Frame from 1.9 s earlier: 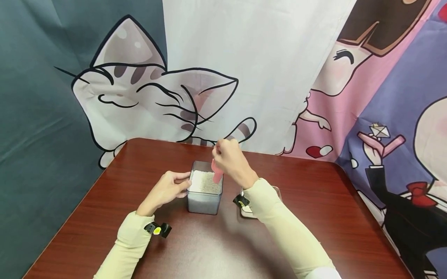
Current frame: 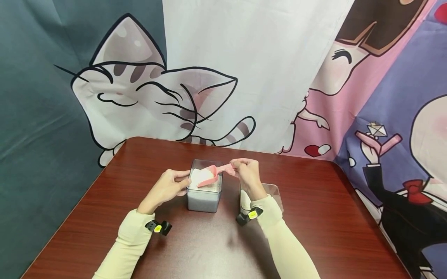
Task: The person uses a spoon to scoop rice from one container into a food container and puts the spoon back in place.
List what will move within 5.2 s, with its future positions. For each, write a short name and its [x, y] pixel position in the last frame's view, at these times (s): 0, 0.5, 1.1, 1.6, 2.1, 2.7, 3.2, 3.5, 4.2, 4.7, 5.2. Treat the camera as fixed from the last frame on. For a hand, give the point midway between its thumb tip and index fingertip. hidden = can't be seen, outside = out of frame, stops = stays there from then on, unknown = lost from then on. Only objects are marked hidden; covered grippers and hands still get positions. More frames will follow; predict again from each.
pink plastic scoop: [214, 173] [213, 173] [214, 172] [214, 172] [218, 170] [233, 167] [252, 172] [265, 174] [287, 179] [297, 183] [294, 186]
right hand: [231, 163] [231, 165] [232, 165] [232, 165] [237, 163] [254, 160] [273, 166] [286, 169] [309, 174] [320, 178] [315, 180]

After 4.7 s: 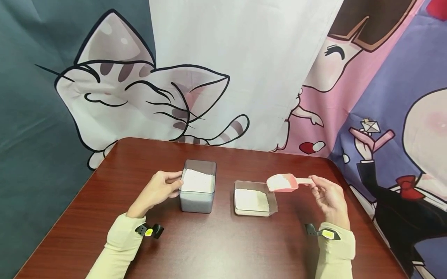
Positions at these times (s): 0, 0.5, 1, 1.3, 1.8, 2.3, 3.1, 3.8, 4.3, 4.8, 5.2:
pink plastic scoop: [291, 182] [288, 185] [284, 186] [281, 186] [279, 186] [275, 187] [276, 187] [277, 180] [277, 177] stops
right hand: [314, 177] [309, 178] [306, 178] [302, 176] [298, 175] [286, 178] [289, 177] [299, 172] stops

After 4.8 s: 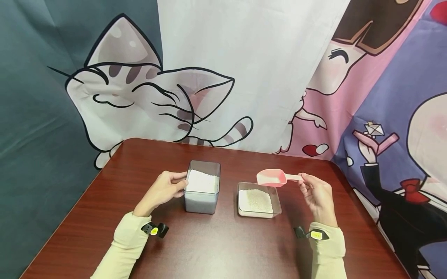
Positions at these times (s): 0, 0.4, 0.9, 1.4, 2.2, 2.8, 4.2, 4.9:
pink plastic scoop: [280, 178] [280, 178] [264, 172] [238, 166] [219, 166] [213, 172] [209, 177] [208, 178]
right hand: [303, 174] [303, 174] [286, 166] [258, 156] [229, 152] [221, 158] [216, 166] [219, 166]

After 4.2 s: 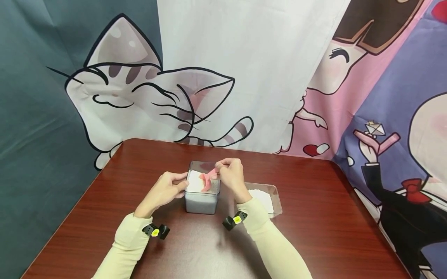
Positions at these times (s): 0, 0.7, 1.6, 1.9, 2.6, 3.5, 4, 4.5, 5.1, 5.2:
pink plastic scoop: [210, 177] [208, 178] [210, 177] [213, 175] [214, 173] [229, 168] [246, 169] [265, 174] [275, 180] [277, 181]
right hand: [216, 166] [220, 166] [230, 169] [233, 168] [234, 167] [250, 162] [268, 164] [288, 170] [299, 176] [300, 177]

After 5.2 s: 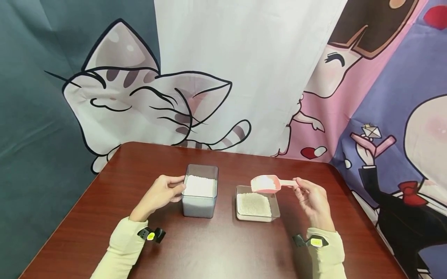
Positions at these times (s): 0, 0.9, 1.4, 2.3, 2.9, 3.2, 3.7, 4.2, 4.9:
pink plastic scoop: [275, 184] [271, 191] [273, 191] [272, 192] [273, 190] [273, 190] [271, 191] stops
right hand: [297, 179] [293, 183] [293, 182] [292, 182] [291, 181] [291, 181] [284, 182] stops

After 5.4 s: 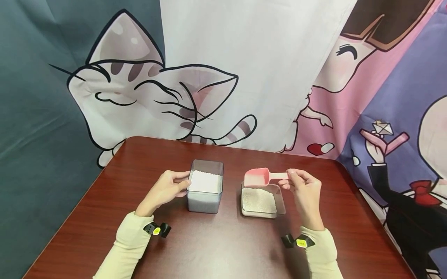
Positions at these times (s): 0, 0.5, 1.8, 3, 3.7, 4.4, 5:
pink plastic scoop: [266, 177] [246, 170] [211, 181] [210, 181] [214, 180] [215, 178] [222, 176]
right hand: [288, 171] [268, 162] [222, 170] [226, 173] [234, 174] [236, 174] [244, 171]

